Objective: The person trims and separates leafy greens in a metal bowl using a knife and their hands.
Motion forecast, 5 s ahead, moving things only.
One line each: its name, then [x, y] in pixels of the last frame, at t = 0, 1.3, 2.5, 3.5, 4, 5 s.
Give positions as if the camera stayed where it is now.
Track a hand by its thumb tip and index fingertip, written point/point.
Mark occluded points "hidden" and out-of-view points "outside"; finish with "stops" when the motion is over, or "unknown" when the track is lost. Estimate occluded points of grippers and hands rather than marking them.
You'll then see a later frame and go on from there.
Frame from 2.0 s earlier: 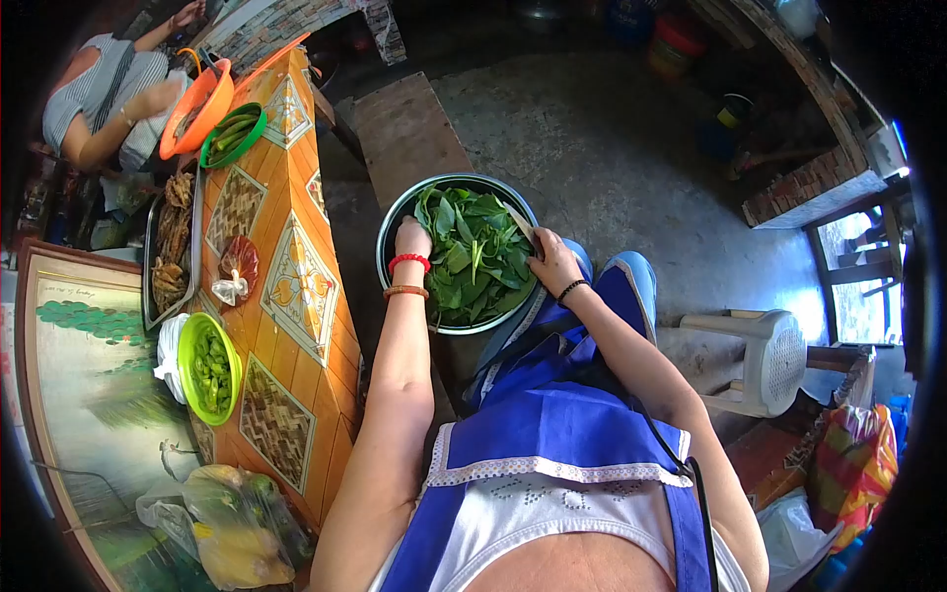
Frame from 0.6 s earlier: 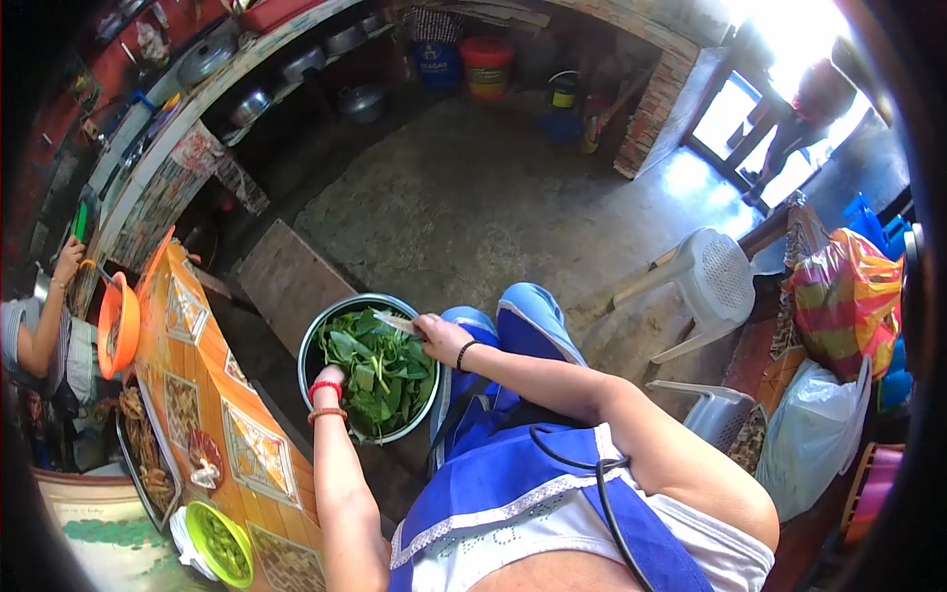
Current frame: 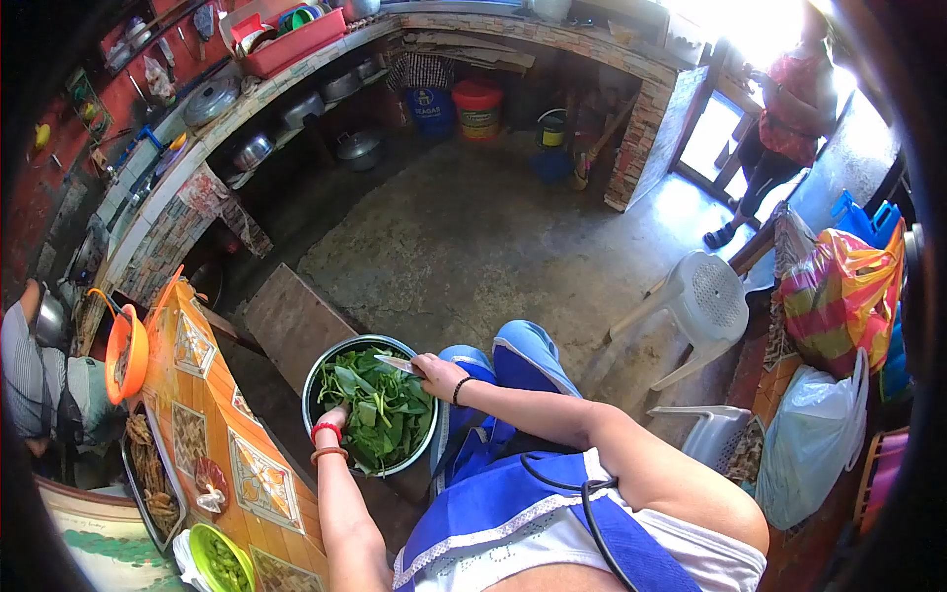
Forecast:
left hand: [344, 403]/[343, 413] [351, 403]/[357, 401] [352, 400]/[348, 396] [336, 401]/[319, 387] [379, 401]/[369, 392] [340, 402]/[339, 398]

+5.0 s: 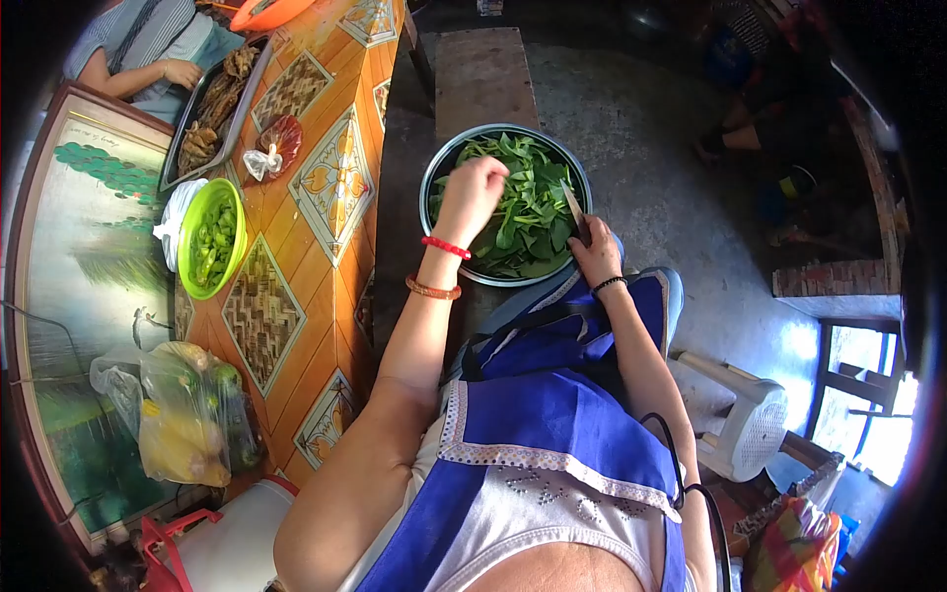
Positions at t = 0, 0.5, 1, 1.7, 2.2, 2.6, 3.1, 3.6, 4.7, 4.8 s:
orange-handled knife: [580, 221] [584, 218] [572, 227] [514, 252] [563, 244] [563, 243] [561, 243] [573, 227] [560, 230] [565, 220]
short green stem: [500, 181] [529, 214] [546, 224] [475, 213] [504, 192] hidden hidden hidden hidden hidden
leafy green sprig: hidden hidden hidden hidden hidden hidden [463, 175] [502, 174] [457, 155] [457, 152]
left hand: [499, 177]/[502, 174] [517, 226]/[515, 217] [541, 233]/[541, 229] [475, 196]/[474, 199] [508, 195]/[505, 194] [491, 161]/[476, 170] [466, 155]/[463, 163] [506, 181]/[500, 180] [474, 165]/[473, 161] [459, 154]/[462, 151]
right hand: [573, 241]/[585, 217] [572, 235]/[583, 216] [549, 222]/[550, 223] [512, 264]/[518, 256] [550, 247]/[551, 236] [549, 246]/[551, 238] [548, 245]/[548, 238] [553, 228]/[551, 224] [534, 241]/[538, 244] [534, 228]/[537, 229]

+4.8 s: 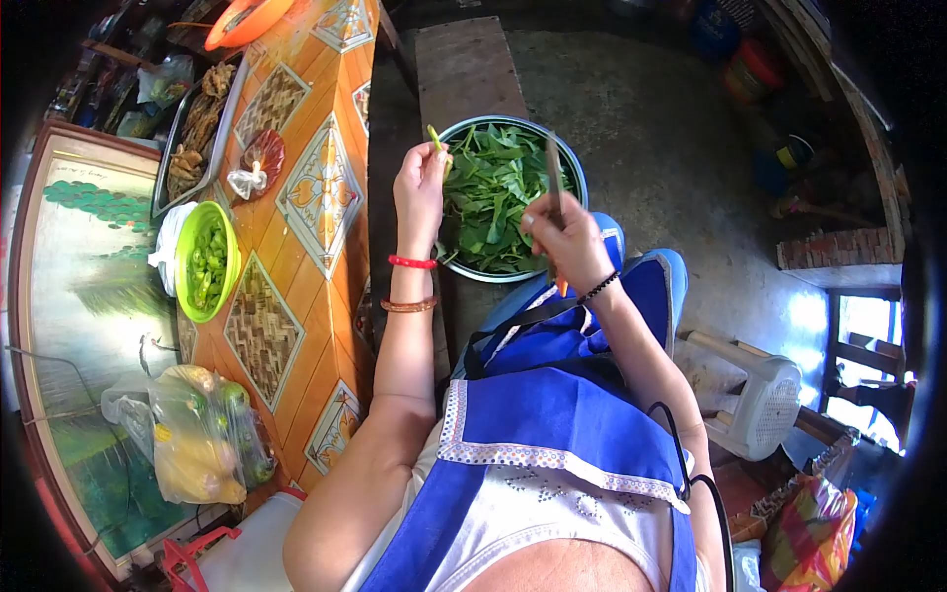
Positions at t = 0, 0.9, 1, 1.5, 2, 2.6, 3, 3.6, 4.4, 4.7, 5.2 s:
orange-handled knife: [556, 212] [536, 235] [541, 234] [544, 236] [518, 246] [522, 230] [519, 230] stops
leafy green sprig: [441, 151] [500, 182] [504, 192] [522, 210] [495, 246] [505, 204] [505, 205] [505, 204] [510, 210] stops
left hand: [443, 153]/[446, 149] [493, 182]/[489, 175] [503, 197]/[497, 188] [518, 219]/[515, 210] [487, 252]/[487, 251] [495, 195]/[492, 183] [496, 195]/[494, 184] [499, 196]/[495, 186] [497, 195]/[500, 190] stops
right hand: [525, 223]/[529, 223] [549, 207]/[509, 209] [554, 204]/[516, 203] [548, 210]/[526, 202] [515, 247]/[510, 241] [529, 233]/[517, 206] [525, 240]/[517, 209] [525, 240]/[517, 209] [524, 239]/[516, 211] stops

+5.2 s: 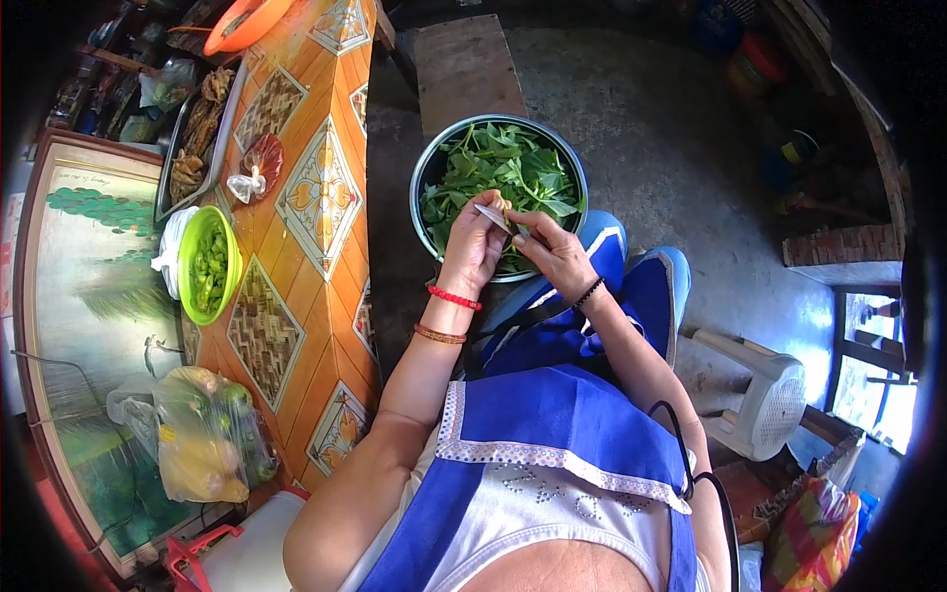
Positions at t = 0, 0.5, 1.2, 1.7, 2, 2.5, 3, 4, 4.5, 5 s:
orange-handled knife: [512, 232] [514, 228] [518, 226] [522, 227] [526, 220] [540, 224] [533, 241] [540, 231] [555, 236] [555, 233]
leafy green sprig: [509, 212] [511, 215] [519, 223] [525, 225] [529, 230] hidden hidden hidden hidden hidden
left hand: [495, 201]/[495, 194] [496, 204]/[495, 194] [501, 208]/[506, 199] [504, 206]/[510, 200] [514, 213]/[519, 197] [504, 221]/[503, 199] [489, 194]/[482, 189] [461, 159]/[461, 153] [506, 202]/[504, 198] [498, 198]/[496, 195]
right hand: [517, 242]/[510, 217] [523, 240]/[517, 216] [528, 239]/[519, 210] [533, 239]/[523, 208] [534, 235]/[527, 204] [525, 238]/[532, 204] [528, 240]/[529, 229] [541, 229]/[536, 222] [558, 217]/[549, 211] [560, 217]/[550, 210]

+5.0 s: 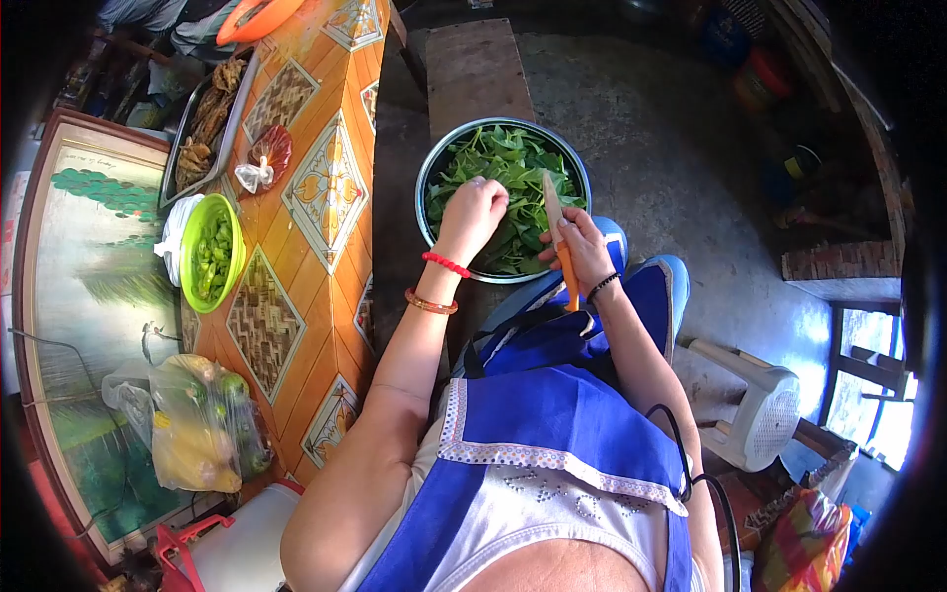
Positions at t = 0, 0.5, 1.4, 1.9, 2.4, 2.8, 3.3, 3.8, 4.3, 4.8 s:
leafy green sprig: hidden hidden hidden hidden hidden hidden [506, 184] [534, 212] [533, 214] [522, 200]
left hand: [503, 199]/[501, 197] [508, 208]/[502, 206] [531, 240]/[540, 225] [474, 208]/[471, 190] [483, 184]/[479, 183] [488, 200]/[485, 195] [474, 185]/[471, 182] [519, 210]/[523, 204] [523, 205]/[525, 193] [514, 194]/[515, 187]
right hand: [564, 221]/[554, 214] [564, 219]/[554, 212] [570, 213]/[559, 209] [569, 213]/[558, 211] [568, 216]/[557, 213] [567, 217]/[557, 213] [563, 218]/[553, 214] [554, 221]/[546, 219] [545, 230]/[544, 226] [566, 214]/[546, 210]

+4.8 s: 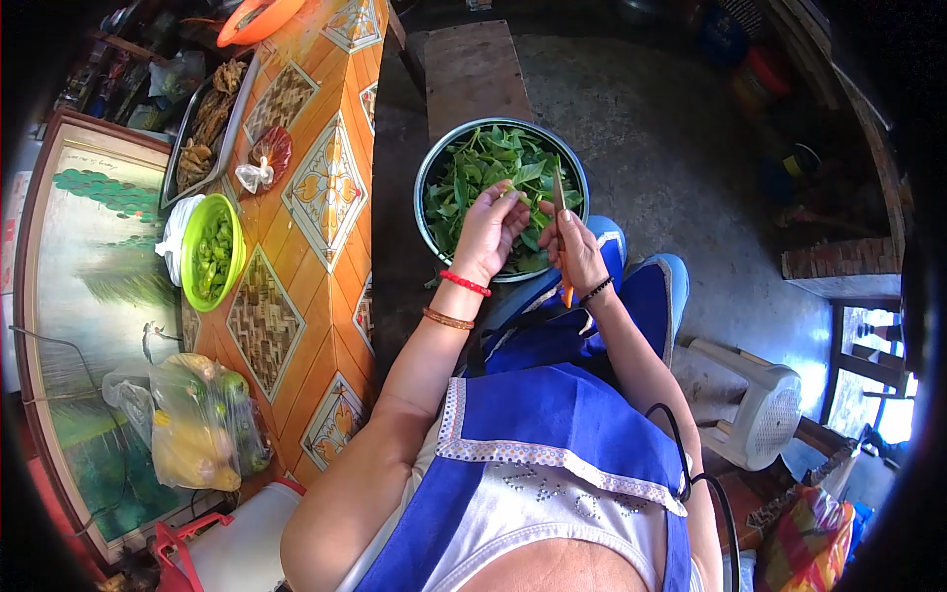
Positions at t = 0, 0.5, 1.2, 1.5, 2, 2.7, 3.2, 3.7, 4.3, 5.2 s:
orange-handled knife: [562, 229] [533, 227] [532, 226] [530, 224] [528, 227] [532, 221] [528, 222] [538, 217] [546, 204] [633, 262]
leafy green sprig: [519, 198] [520, 201] [527, 213] [527, 214] [527, 216] [535, 217] [531, 222] [535, 221] [529, 224] hidden
left hand: [512, 192]/[513, 186] [508, 195]/[518, 189] [508, 195]/[521, 192] [509, 198]/[520, 193] [510, 200]/[521, 192] [517, 205]/[527, 196] [516, 210]/[525, 200] [524, 206]/[538, 200] [529, 235]/[530, 228] [476, 145]/[471, 145]
right hand: [563, 212]/[543, 208] [538, 231]/[531, 206] [538, 232]/[529, 206] [535, 232]/[528, 208] [533, 235]/[526, 210] [537, 231]/[533, 205] [536, 235]/[529, 213] [545, 231]/[542, 199] [549, 229]/[552, 190] [639, 238]/[623, 233]

